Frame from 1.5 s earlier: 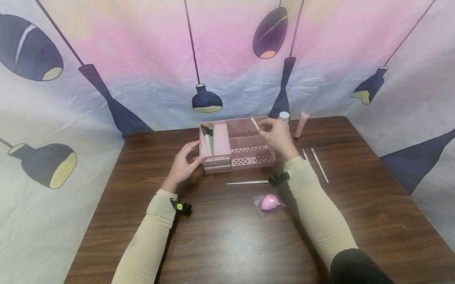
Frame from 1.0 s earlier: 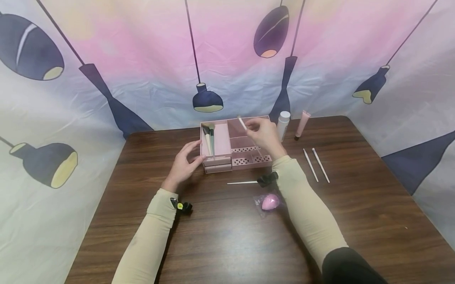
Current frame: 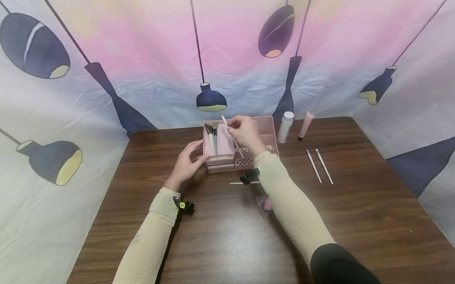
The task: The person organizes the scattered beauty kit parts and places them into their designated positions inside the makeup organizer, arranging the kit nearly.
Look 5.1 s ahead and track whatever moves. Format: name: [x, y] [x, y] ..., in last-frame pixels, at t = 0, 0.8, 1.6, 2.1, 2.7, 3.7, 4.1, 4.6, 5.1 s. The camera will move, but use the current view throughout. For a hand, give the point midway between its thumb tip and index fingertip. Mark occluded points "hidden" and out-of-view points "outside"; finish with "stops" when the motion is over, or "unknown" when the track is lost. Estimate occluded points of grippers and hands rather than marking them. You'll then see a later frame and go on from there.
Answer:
slim white makeup brush with pale bristles: [233, 137] [219, 141] stops
right hand: [222, 126] [217, 125] [221, 124] [225, 123] [238, 123] [255, 123] [260, 124] [268, 126] [276, 129]

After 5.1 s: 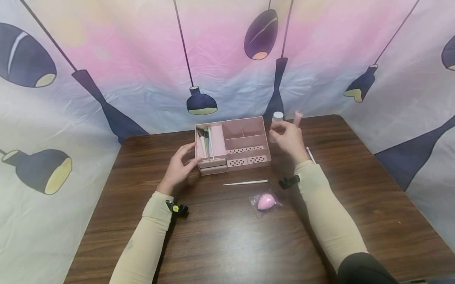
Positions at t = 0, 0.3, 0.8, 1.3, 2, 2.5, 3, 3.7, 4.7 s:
right hand: [266, 129] [272, 131] [286, 133] [300, 136] [307, 144] [307, 150] stops

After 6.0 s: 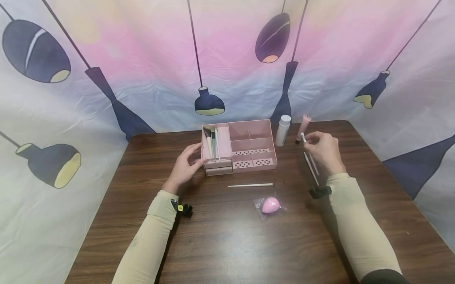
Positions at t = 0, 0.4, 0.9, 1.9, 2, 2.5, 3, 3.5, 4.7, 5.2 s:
white makeup brush with rounded head: [311, 155] [298, 148] [283, 143] [255, 138] [253, 138] [246, 137] [239, 136] [231, 135] [228, 141] [223, 145]
right hand: [302, 140] [289, 135] [274, 129] [244, 124] [242, 124] [236, 124] [228, 123] [221, 122] [221, 138] [221, 137]

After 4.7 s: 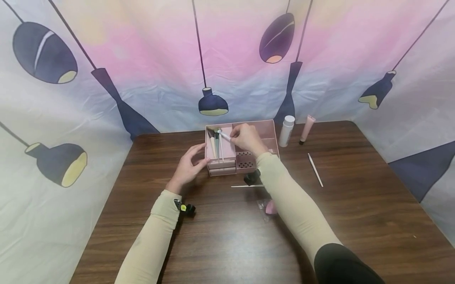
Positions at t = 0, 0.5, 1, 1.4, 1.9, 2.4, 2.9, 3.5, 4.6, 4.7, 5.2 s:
right hand: [225, 139] [224, 138] [232, 135] [246, 131] [261, 130] [277, 132] [287, 137] [294, 142] [298, 151] [297, 151] [296, 154]

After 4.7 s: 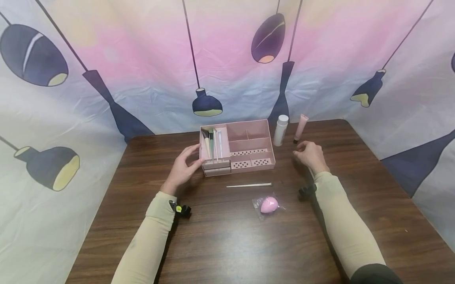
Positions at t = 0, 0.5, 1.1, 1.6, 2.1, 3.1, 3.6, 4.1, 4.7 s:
thin white fine-tipped makeup brush: [311, 170] [311, 170] [311, 170] [310, 169] [306, 165] [289, 157] [278, 152] [266, 146] [253, 144]
right hand: [291, 150] [290, 153] [296, 153] [299, 156] [295, 152] [277, 140] [265, 134] [254, 130] [239, 127]

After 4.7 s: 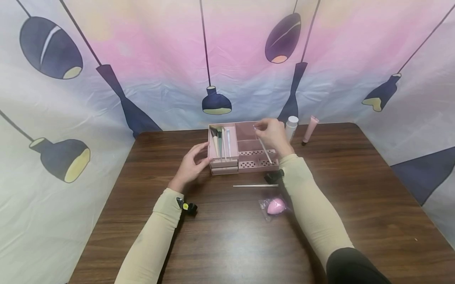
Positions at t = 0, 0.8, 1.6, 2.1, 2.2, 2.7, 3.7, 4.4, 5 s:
thin white fine-tipped makeup brush: [262, 144] [248, 143] [234, 140] [231, 143] stops
right hand: [249, 127] [234, 126] [221, 125] [224, 123] [225, 123] [229, 124] [236, 128] [249, 137] [258, 146]

